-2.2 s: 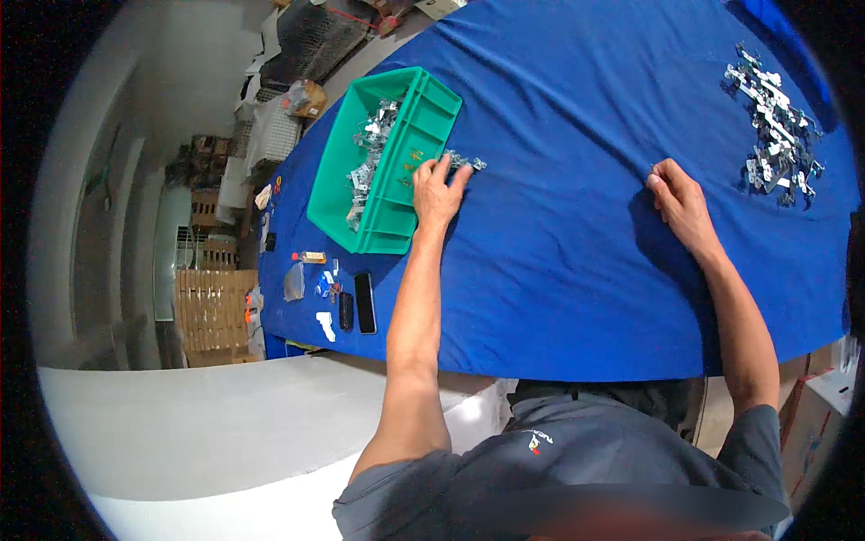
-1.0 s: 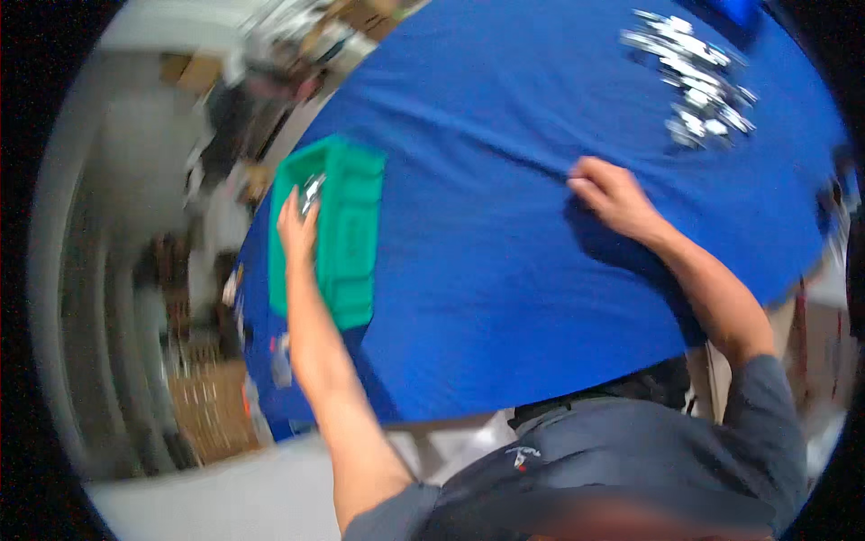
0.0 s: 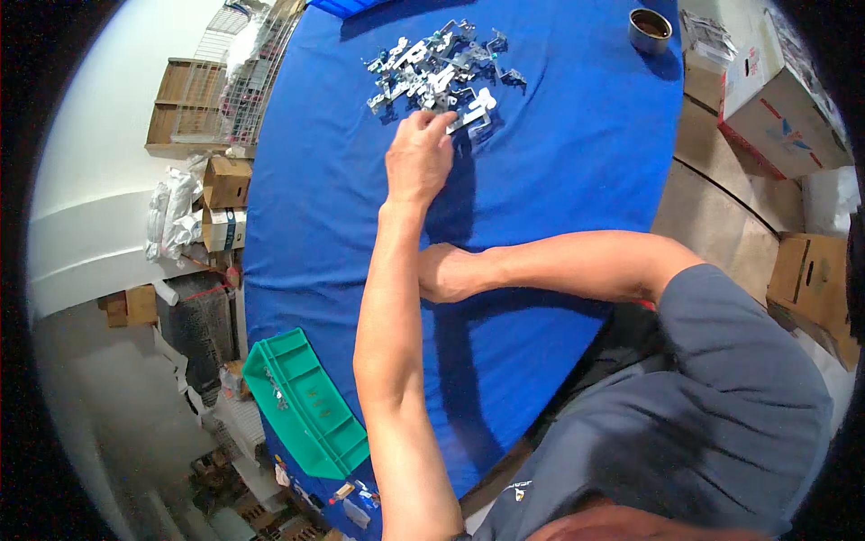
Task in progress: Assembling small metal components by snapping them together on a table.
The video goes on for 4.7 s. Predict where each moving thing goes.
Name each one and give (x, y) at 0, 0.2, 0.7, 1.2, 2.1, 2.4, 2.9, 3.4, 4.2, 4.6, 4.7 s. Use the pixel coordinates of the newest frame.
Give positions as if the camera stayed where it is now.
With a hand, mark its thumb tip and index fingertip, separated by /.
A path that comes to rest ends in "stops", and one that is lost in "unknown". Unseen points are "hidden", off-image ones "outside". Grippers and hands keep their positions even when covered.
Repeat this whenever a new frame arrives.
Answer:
silver metal bracket: hidden (400, 149) (384, 188) (380, 207) (364, 214) (391, 175) (340, 209) (398, 288) (399, 291) (406, 285) (406, 283)
silver metal bracket: hidden (419, 142) (400, 169) (407, 194) (401, 202) (413, 186) (422, 197) stops
silver metal bracket: hidden hidden (410, 155) (386, 183) (369, 179) (436, 169) stops
left hand: (447, 138)/(453, 116) (391, 153)/(392, 133) (352, 185)/(341, 161) (391, 205)/(369, 187) (358, 209)/(364, 204) (376, 182)/(388, 178) (340, 221)/(351, 209) (410, 308)/(388, 300) (392, 297)/(389, 283) (399, 296)/(396, 282) (399, 293)/(397, 280)
right hand: (419, 286)/(416, 282) (413, 285)/(414, 278) (410, 285)/(415, 278) (411, 284)/(416, 277) (414, 284)/(418, 277) (414, 282)/(419, 275) (411, 286)/(415, 278) (409, 272)/(414, 265) (414, 280)/(419, 278) (422, 280)/(428, 278) (421, 279)/(426, 277)

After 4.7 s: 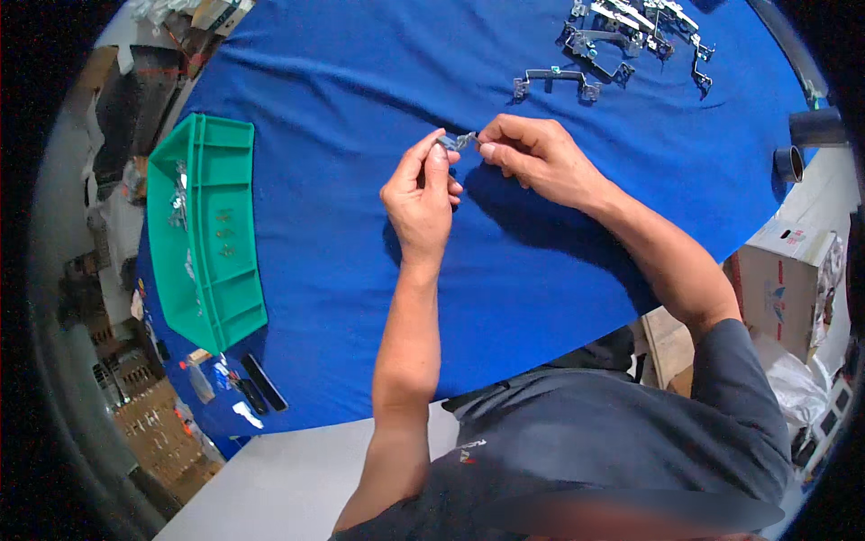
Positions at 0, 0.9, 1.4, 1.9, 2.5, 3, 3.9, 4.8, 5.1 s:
silver metal bracket: (454, 142) (488, 154) (479, 150) (487, 154) (473, 148) stops
thin metal pin: (477, 141) (496, 126) (486, 139) (498, 132) (491, 145) stops
left hand: (438, 147)/(442, 131) (482, 159)/(473, 145) (471, 152)/(460, 140) (480, 156)/(470, 144) (463, 151)/(451, 139) (467, 148)/(459, 137) stops
right hand: (485, 149)/(484, 152) (501, 118)/(493, 125) (495, 144)/(488, 148) (503, 117)/(499, 125) (496, 149)/(490, 154) (497, 141)/(492, 144) (497, 146)/(494, 154) stops

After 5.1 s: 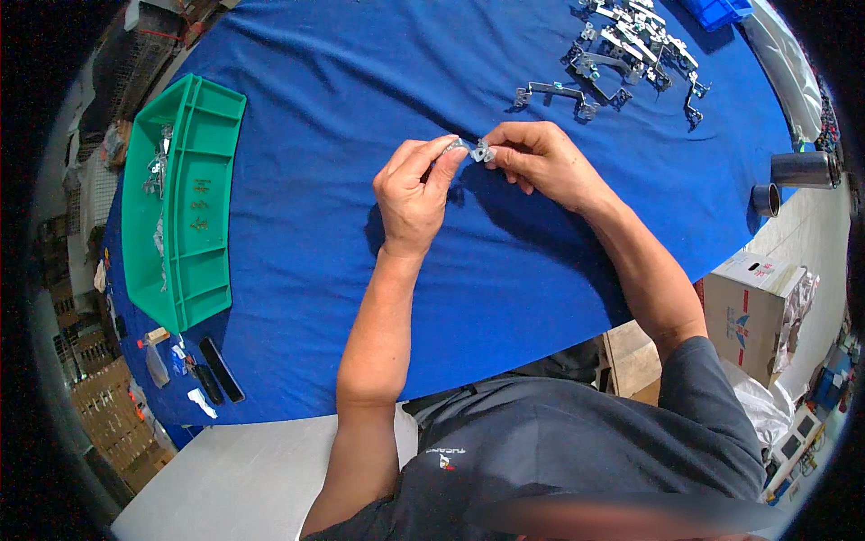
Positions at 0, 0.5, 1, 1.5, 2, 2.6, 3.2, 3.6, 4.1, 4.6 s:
thin metal pin: (485, 146) (496, 137) (481, 150) (482, 142) (487, 140) (486, 148) (483, 138) (500, 136) (486, 143) (498, 132)
right hand: (487, 153)/(484, 160) (498, 125)/(490, 134) (488, 151)/(483, 159) (490, 140)/(482, 147) (495, 140)/(487, 145) (491, 151)/(483, 153) (493, 141)/(482, 144) (500, 124)/(492, 132) (490, 145)/(481, 149) (497, 125)/(491, 135)

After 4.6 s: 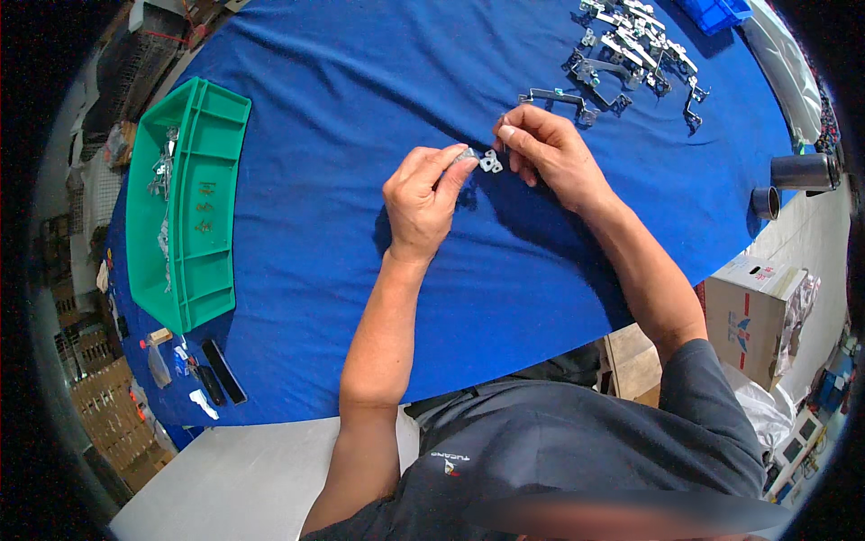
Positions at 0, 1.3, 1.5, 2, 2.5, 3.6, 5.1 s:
thin metal pin: (499, 138) (487, 153) (487, 153) (480, 149) (486, 152) stops
left hand: (473, 160)/(465, 149) (458, 153)/(447, 142) (459, 153)/(448, 142) (471, 160)/(464, 149) (456, 151)/(446, 141) (458, 152)/(450, 145) (468, 156)/(462, 147)
right hand: (498, 132)/(492, 141) (491, 156)/(486, 164) (491, 157)/(486, 164) (489, 149)/(477, 149) (490, 153)/(484, 158) (492, 156)/(490, 161) (494, 150)/(486, 152)

